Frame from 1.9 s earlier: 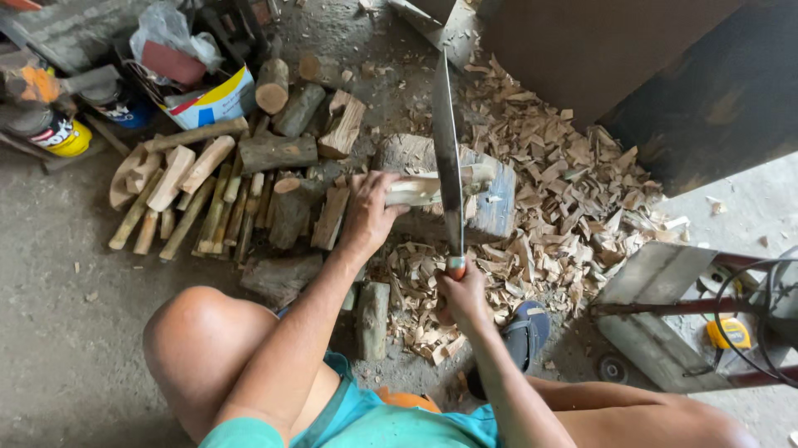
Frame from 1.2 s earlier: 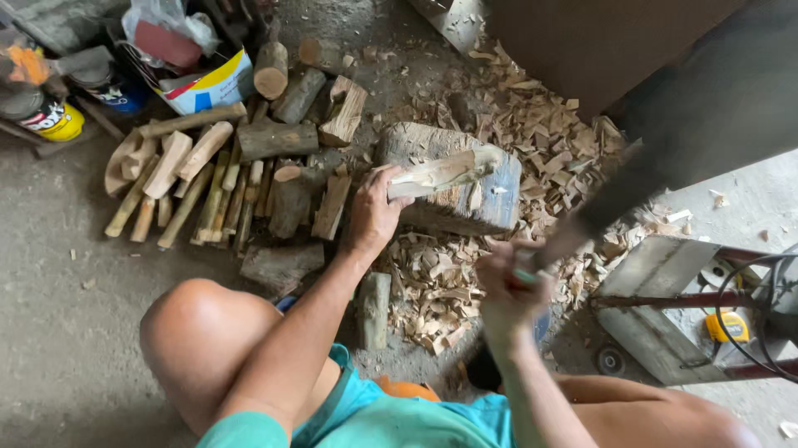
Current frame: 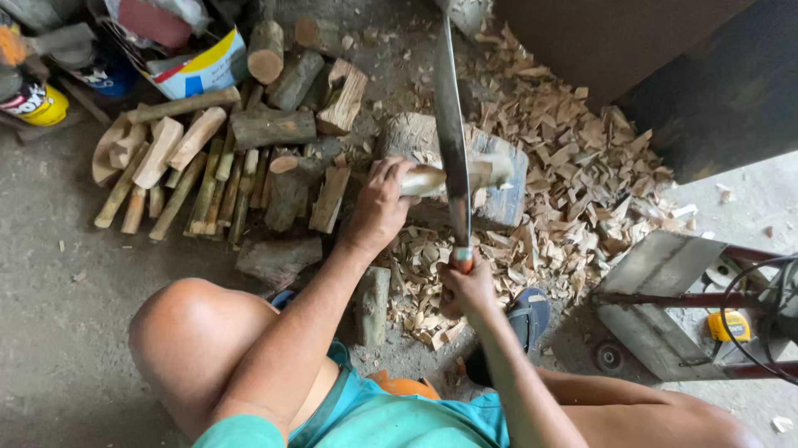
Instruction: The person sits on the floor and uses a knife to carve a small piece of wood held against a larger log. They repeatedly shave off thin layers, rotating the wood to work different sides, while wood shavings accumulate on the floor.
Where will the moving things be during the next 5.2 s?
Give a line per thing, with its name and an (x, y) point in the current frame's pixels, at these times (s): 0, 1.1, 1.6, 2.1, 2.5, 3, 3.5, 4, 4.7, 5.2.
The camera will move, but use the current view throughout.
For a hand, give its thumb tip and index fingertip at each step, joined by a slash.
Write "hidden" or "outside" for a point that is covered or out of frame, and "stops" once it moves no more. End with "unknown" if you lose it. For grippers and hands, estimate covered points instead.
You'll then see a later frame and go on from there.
large knife with orange handle: (456, 168) (458, 174) (594, 138) (453, 192) (722, 270) (460, 189) (459, 174) (459, 223) (446, 183) (454, 180)
pale piece of wood with a notch: (439, 178) (436, 172) (437, 166) (430, 174) (435, 165) (429, 161) (433, 172) (432, 188) (418, 165) (422, 178)
left hand: (413, 190)/(413, 162) (412, 187)/(402, 159) (410, 187)/(400, 158) (405, 182)/(400, 154) (406, 179)/(395, 148) (401, 185)/(392, 155) (409, 185)/(399, 157) (407, 197)/(400, 168) (401, 179)/(376, 157) (404, 181)/(381, 158)
right hand: (448, 261)/(452, 261) (431, 263)/(444, 265) (516, 264)/(515, 254) (424, 261)/(436, 265) (552, 243)/(550, 243) (420, 263)/(434, 266) (453, 260)/(457, 261) (428, 273)/(436, 281) (435, 279)/(445, 268) (446, 273)/(446, 274)

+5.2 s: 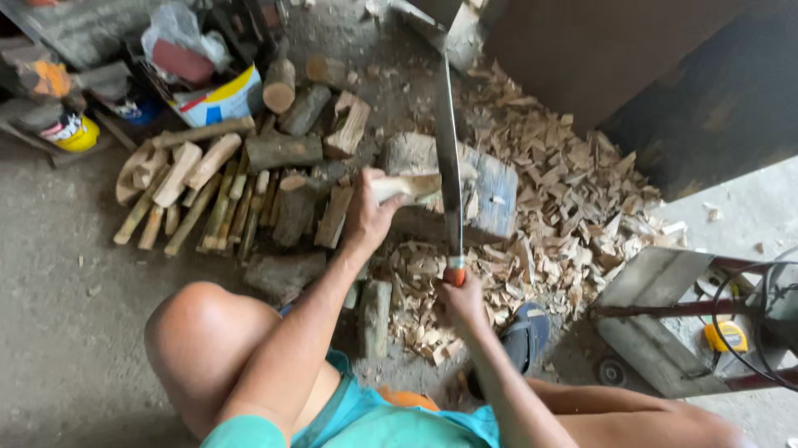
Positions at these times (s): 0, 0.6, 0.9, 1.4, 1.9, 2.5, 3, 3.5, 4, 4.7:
large knife with orange handle: (451, 187) (628, 228) (445, 188) (441, 183) (433, 170) (442, 171) (443, 176) (449, 178) stops
pale piece of wood with a notch: (420, 185) (414, 181) (415, 177) (414, 175) (413, 166) (419, 169) stops
right hand: (446, 276)/(446, 277) (519, 255)/(523, 253) (426, 276)/(437, 275) (445, 268)/(454, 261) (429, 270)/(437, 257) (440, 269)/(447, 259) (433, 271)/(446, 268) (450, 274)/(459, 259) (433, 263)/(446, 262) (432, 275)/(442, 273)

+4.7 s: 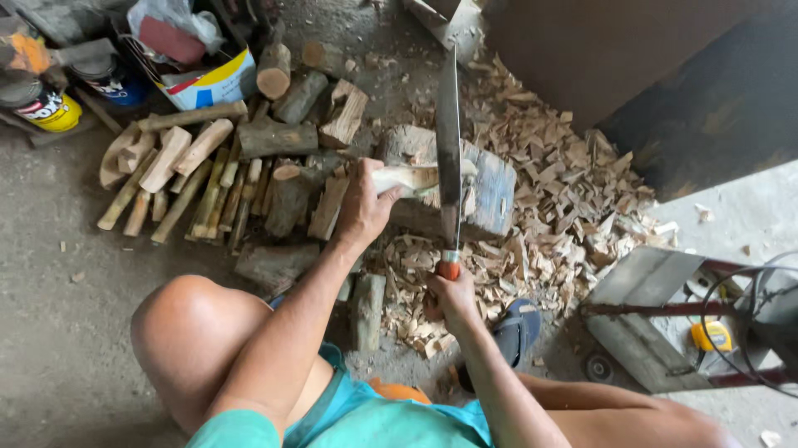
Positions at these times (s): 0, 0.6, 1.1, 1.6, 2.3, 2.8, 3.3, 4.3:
large knife with orange handle: (450, 180) (542, 139) (425, 196) (411, 174) (436, 158) (426, 165) (423, 172) (445, 181)
pale piece of wood with a notch: (420, 177) (403, 169) (391, 182) (402, 178) (416, 170) (410, 169) (419, 172) (420, 173)
left hand: (404, 190)/(382, 168) (398, 182)/(372, 149) (391, 185)/(369, 154) (401, 190)/(381, 160) (407, 183)/(398, 154) (405, 186)/(387, 158) (406, 195)/(382, 168) (406, 191)/(380, 168)
right hand: (428, 278)/(438, 276) (473, 257)/(486, 265) (428, 284)/(432, 277) (436, 273)/(441, 263) (448, 278)/(457, 270) (431, 275)/(438, 266) (436, 268)/(449, 258) (442, 263)/(445, 264)

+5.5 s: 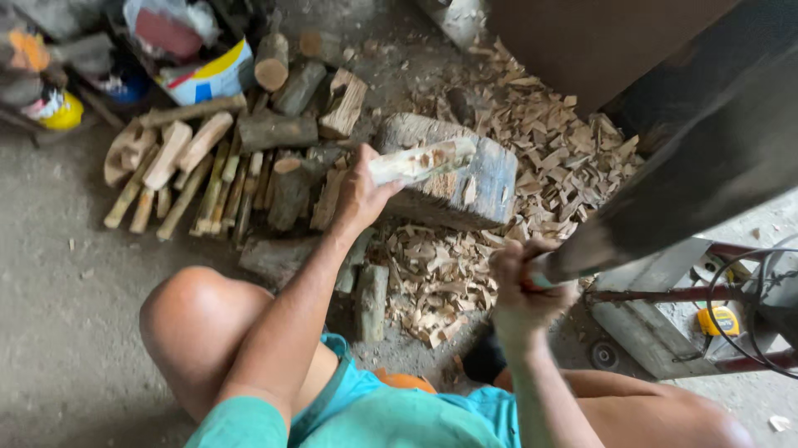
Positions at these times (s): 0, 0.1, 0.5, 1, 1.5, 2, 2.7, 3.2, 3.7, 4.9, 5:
large knife with orange handle: (680, 187) (501, 133) (443, 165) (451, 174) (616, 165) (457, 176) (440, 137) (465, 168) (450, 169) (468, 142) (554, 137)
pale piece of wood with a notch: (420, 161) (423, 155) (419, 152) (419, 164) (423, 158) (425, 169) (416, 167) (419, 174) (424, 173) (433, 180) (440, 171)
left hand: (402, 178)/(378, 159) (403, 181)/(379, 160) (404, 183)/(379, 161) (406, 179)/(382, 156) (401, 184)/(379, 164) (411, 181)/(390, 157) (410, 177)/(389, 156) (402, 189)/(388, 165) (400, 209)/(388, 186) (403, 204)/(401, 181) (404, 199)/(404, 179)
right hand: (497, 258)/(502, 260) (461, 259)/(465, 261) (438, 274)/(443, 264) (431, 262)/(441, 261) (493, 245)/(498, 254) (432, 264)/(442, 265) (439, 250)/(445, 243) (430, 267)/(447, 267) (440, 268)/(447, 259) (465, 262)/(473, 248) (482, 257)/(494, 249)

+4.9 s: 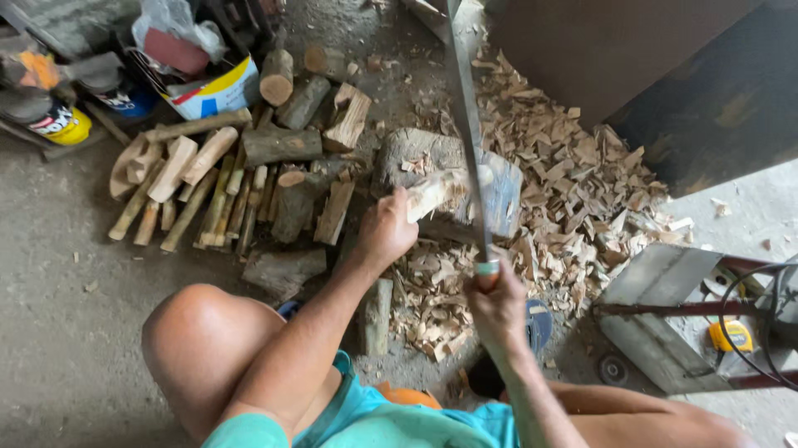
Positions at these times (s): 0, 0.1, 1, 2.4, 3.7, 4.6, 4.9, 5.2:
large knife with orange handle: (471, 156) (559, 151) (634, 185) (552, 135) (603, 149) (489, 142) (517, 134) (450, 164)
left hand: (407, 217)/(405, 194) (407, 212)/(407, 192) (401, 214)/(396, 200) (404, 212)/(397, 196) (403, 217)/(395, 204) (403, 220)/(393, 204) (402, 218)/(394, 205) (407, 214)/(399, 201)
right hand: (470, 276)/(477, 262) (487, 272)/(499, 265) (506, 261)/(510, 267) (485, 262)/(493, 265) (510, 255)/(510, 263) (475, 263)/(476, 257) (480, 255)/(479, 267) (443, 259)/(449, 255)

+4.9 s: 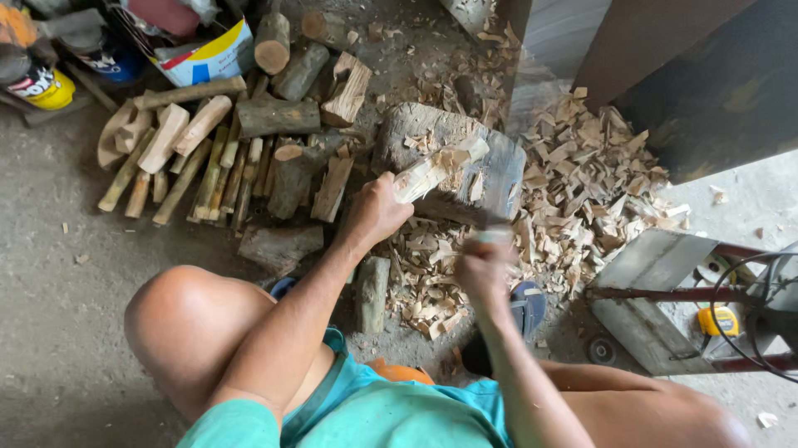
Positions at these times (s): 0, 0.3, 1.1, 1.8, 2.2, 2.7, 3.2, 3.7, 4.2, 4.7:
large knife with orange handle: (521, 124) (451, 154) (461, 160) (534, 138) (470, 167) (460, 179) (465, 164) (452, 179) (559, 125) (431, 163)
pale piece of wood with a notch: (434, 169) (433, 174) (427, 168) (431, 180) (429, 186) (420, 174) (415, 167) (419, 172) (418, 162) (400, 167)
left hand: (402, 208)/(394, 194) (407, 204)/(399, 191) (407, 202)/(398, 185) (419, 198)/(411, 166) (415, 201)/(404, 155) (409, 202)/(390, 178) (388, 159)/(379, 153) (397, 164)/(378, 151) (391, 159)/(378, 158) (407, 170)/(381, 141)
right hand: (480, 247)/(479, 258) (441, 250)/(448, 246) (433, 258)/(444, 258) (474, 249)/(483, 252) (455, 262)/(464, 256) (445, 269)/(457, 264) (459, 268)/(468, 267) (431, 258)/(441, 261) (475, 239)/(478, 245) (431, 258)/(435, 257)

